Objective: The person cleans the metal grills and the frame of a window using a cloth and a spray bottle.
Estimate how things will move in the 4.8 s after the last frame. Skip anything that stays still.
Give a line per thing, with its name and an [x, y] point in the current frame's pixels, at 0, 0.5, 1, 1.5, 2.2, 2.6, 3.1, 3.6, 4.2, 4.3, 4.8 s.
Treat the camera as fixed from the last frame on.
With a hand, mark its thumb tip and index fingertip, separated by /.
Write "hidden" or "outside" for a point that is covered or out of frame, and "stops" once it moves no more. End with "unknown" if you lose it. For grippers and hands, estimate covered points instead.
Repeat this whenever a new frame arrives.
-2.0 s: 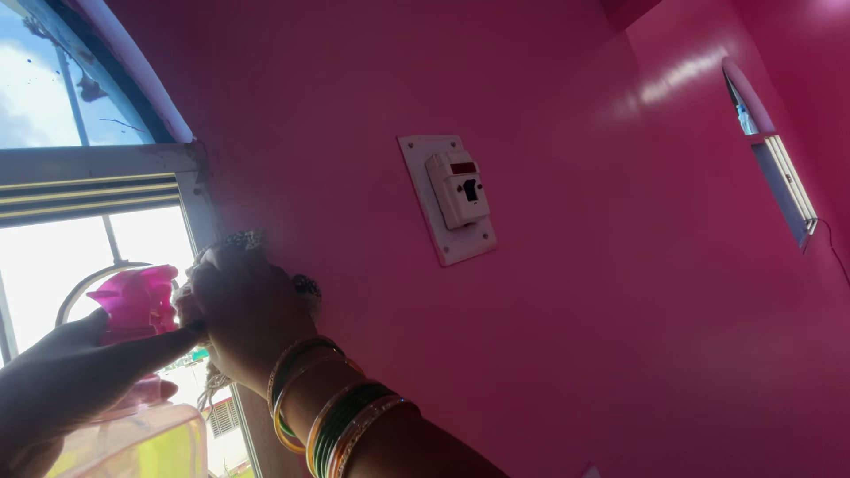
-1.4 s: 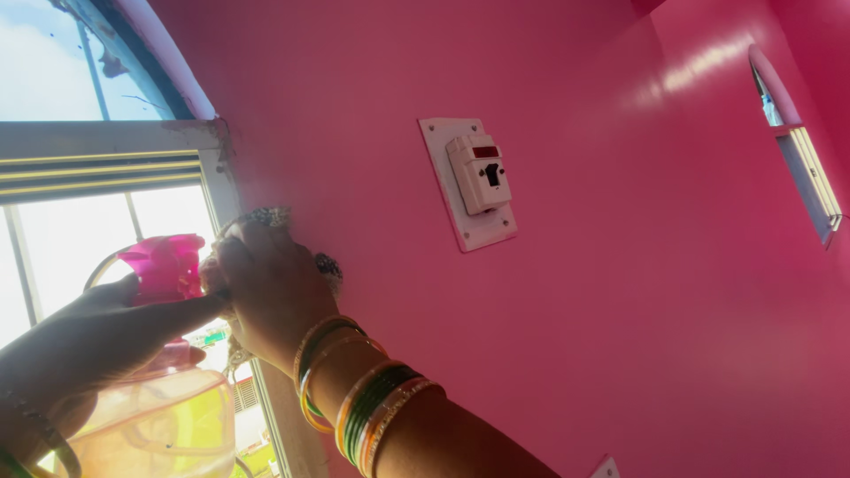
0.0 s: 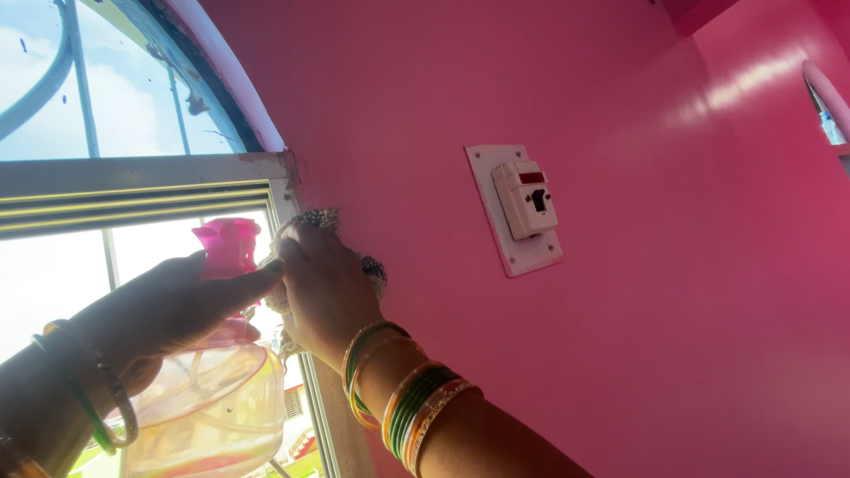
clear spray bottle with pink nozzle: [212, 356] [199, 309] [162, 291] [99, 283] [162, 265] [153, 256] [51, 275] outside outside outside outside
grey knitted cleaning cloth: [319, 258] [308, 227] [283, 186] [265, 191] [274, 186] [269, 184] [219, 192] [162, 208] [64, 216] outside [130, 220]
left hand: [275, 261]/[260, 272] [276, 223]/[261, 236] [230, 210]/[221, 226] [189, 201]/[189, 217] [207, 188]/[209, 201] [204, 184]/[205, 199] [134, 196]/[135, 210] [39, 208]/[42, 225] outside outside outside
right hand: [290, 285]/[278, 258] [286, 269]/[267, 222] [255, 213]/[251, 152] [239, 209]/[243, 150] [231, 215]/[218, 164] [227, 183]/[226, 151] [174, 192]/[173, 149] [126, 198]/[130, 150] [15, 212]/[1, 157] outside [156, 197]/[150, 180]

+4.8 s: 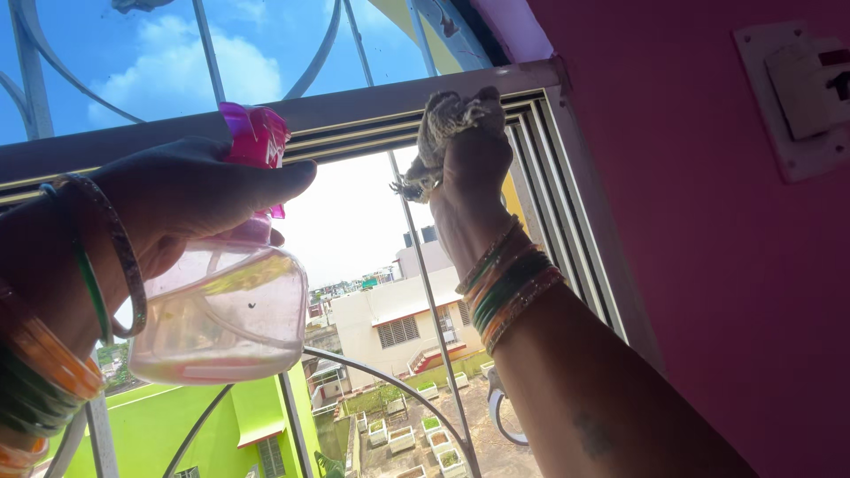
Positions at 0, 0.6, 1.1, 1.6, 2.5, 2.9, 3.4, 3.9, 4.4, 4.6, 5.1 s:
clear spray bottle with pink nozzle: [231, 259] [265, 340] [329, 369] [366, 289] [354, 253] [351, 273] [344, 294] [355, 289] [365, 366] [376, 364] [379, 360]
grey knitted cleaning cloth: [445, 135] [426, 256] [430, 304] [425, 237] [408, 196] [406, 185] [411, 218] [412, 229] [426, 317] [424, 304] [424, 315]
left hand: [305, 184]/[279, 199] [342, 257]/[312, 281] [386, 299]/[369, 313] [413, 230]/[401, 243] [398, 200]/[388, 218] [393, 216]/[377, 232] [392, 235]/[376, 250] [409, 229]/[394, 243] [423, 300]/[408, 312] [430, 301]/[421, 311] [436, 304]/[419, 318]
right hand: [466, 113]/[462, 97] [411, 274]/[431, 225] [431, 334]/[422, 282] [412, 270]/[401, 229] [399, 233]/[396, 188] [390, 209]/[389, 170] [403, 241]/[404, 223] [400, 247]/[408, 189] [425, 348]/[437, 284] [412, 327]/[434, 268] [409, 341]/[440, 277]

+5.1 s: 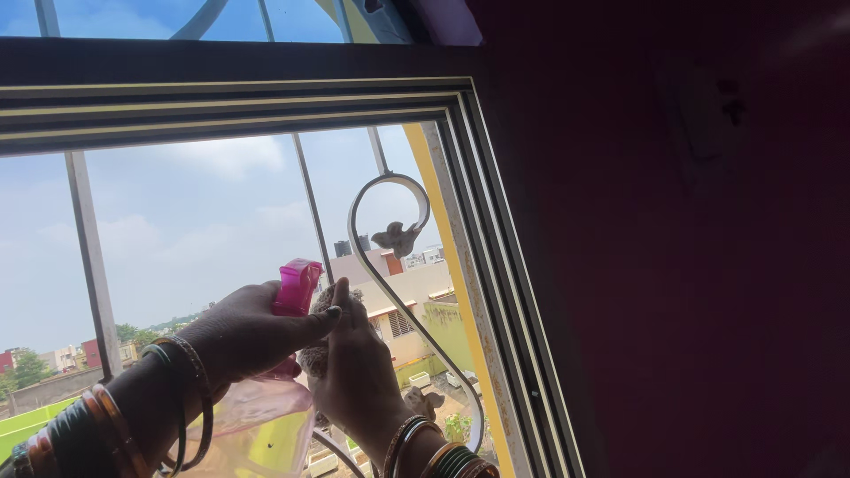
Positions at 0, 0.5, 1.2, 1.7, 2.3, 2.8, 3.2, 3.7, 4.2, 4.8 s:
clear spray bottle with pink nozzle: [263, 388] [270, 459] outside [285, 440] [291, 327] [302, 296] [330, 267] [368, 248] [317, 267] [270, 317]
grey knitted cleaning cloth: [328, 328] [348, 408] [351, 447] [380, 471] [389, 228] [382, 207] [394, 198] [417, 193] [394, 201] [399, 223]
left hand: [341, 315]/[321, 331] [348, 370]/[321, 387] [368, 392]/[337, 408] [364, 353]/[336, 372] [369, 243]/[346, 266] [379, 219]/[353, 239] [397, 202]/[365, 222] [422, 200]/[387, 210] [374, 203]/[336, 224] [341, 242]/[318, 260]
right hand: [307, 360]/[348, 282] [338, 412]/[368, 349] [341, 458]/[362, 388] outside/[393, 426] [370, 262]/[375, 198] [376, 230]/[359, 184] [387, 218]/[385, 169] [397, 223]/[403, 170] [391, 222]/[395, 162] [364, 255]/[350, 244]

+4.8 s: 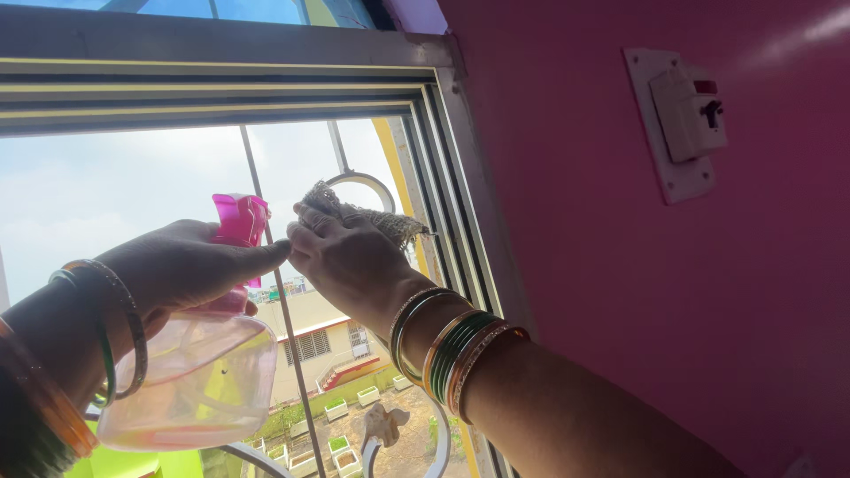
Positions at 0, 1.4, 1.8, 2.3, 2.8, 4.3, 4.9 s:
clear spray bottle with pink nozzle: [206, 329] [250, 428] [249, 447] [240, 451] outside outside outside
grey knitted cleaning cloth: [356, 226] [408, 320] [405, 360] [386, 364] [414, 406] outside outside
left hand: [288, 247]/[267, 265] [342, 342]/[311, 367] [334, 351]/[308, 368] [325, 346]/[295, 369] [347, 395]/[320, 418] outside outside
right hand: [317, 261]/[302, 249] [376, 357]/[359, 330] [388, 392]/[391, 321] [377, 395]/[381, 314] [412, 432]/[415, 351] outside/[396, 470] outside

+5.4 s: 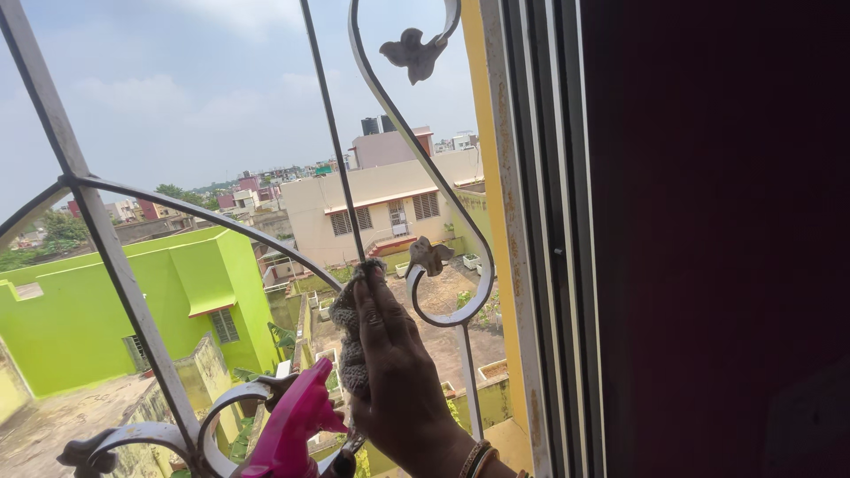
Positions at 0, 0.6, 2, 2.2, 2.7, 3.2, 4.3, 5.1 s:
clear spray bottle with pink nozzle: [282, 458] [253, 383] [212, 242] [209, 186] [37, 184] outside outside outside
grey knitted cleaning cloth: [356, 332] [341, 264] [309, 144] [292, 54] [278, 72] outside outside outside
left hand: [322, 411]/[318, 372] [306, 341]/[269, 265] [258, 132]/[256, 130] [259, 54]/[266, 92] [119, 37]/[106, 97] outside outside outside
right hand: [360, 376]/[367, 282] [338, 302]/[351, 213] [305, 180]/[312, 73] [293, 114]/outside [283, 129]/[278, 3] outside outside outside

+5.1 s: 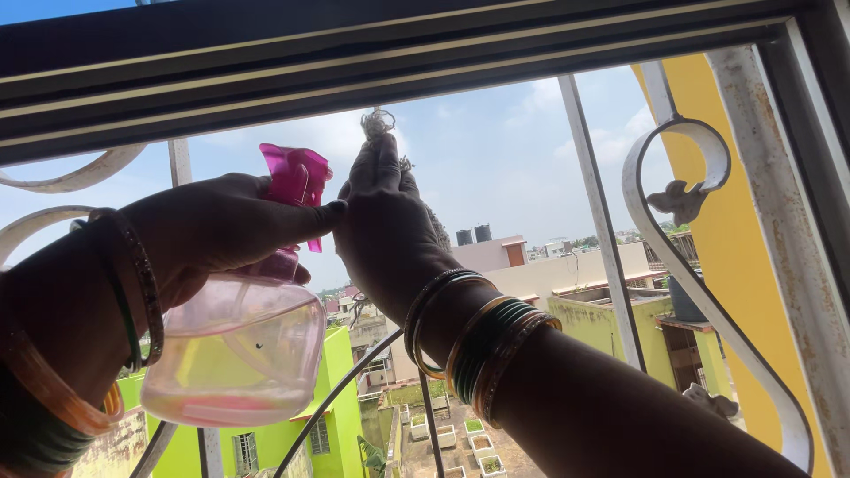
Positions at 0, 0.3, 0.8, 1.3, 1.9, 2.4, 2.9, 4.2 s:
clear spray bottle with pink nozzle: [252, 295] [263, 320] [248, 372] [235, 412] [249, 457] outside outside outside
grey knitted cleaning cloth: [385, 193] [379, 250] [383, 257] [388, 284] [420, 341] [430, 352] [428, 357] [371, 367]
left hand: [343, 210]/[318, 226] [347, 234]/[331, 242] [340, 282]/[314, 276] [327, 310]/[308, 305] [347, 352]/[342, 338] [333, 395]/[324, 392] [248, 442]/[236, 443] outside/[229, 465]
right hand: [365, 213]/[365, 163] [370, 287]/[387, 212] [384, 265]/[385, 227] [380, 292]/[397, 229] [427, 373]/[425, 298] [432, 382]/[425, 310] [359, 389]/[349, 361] [349, 387]/[348, 367]

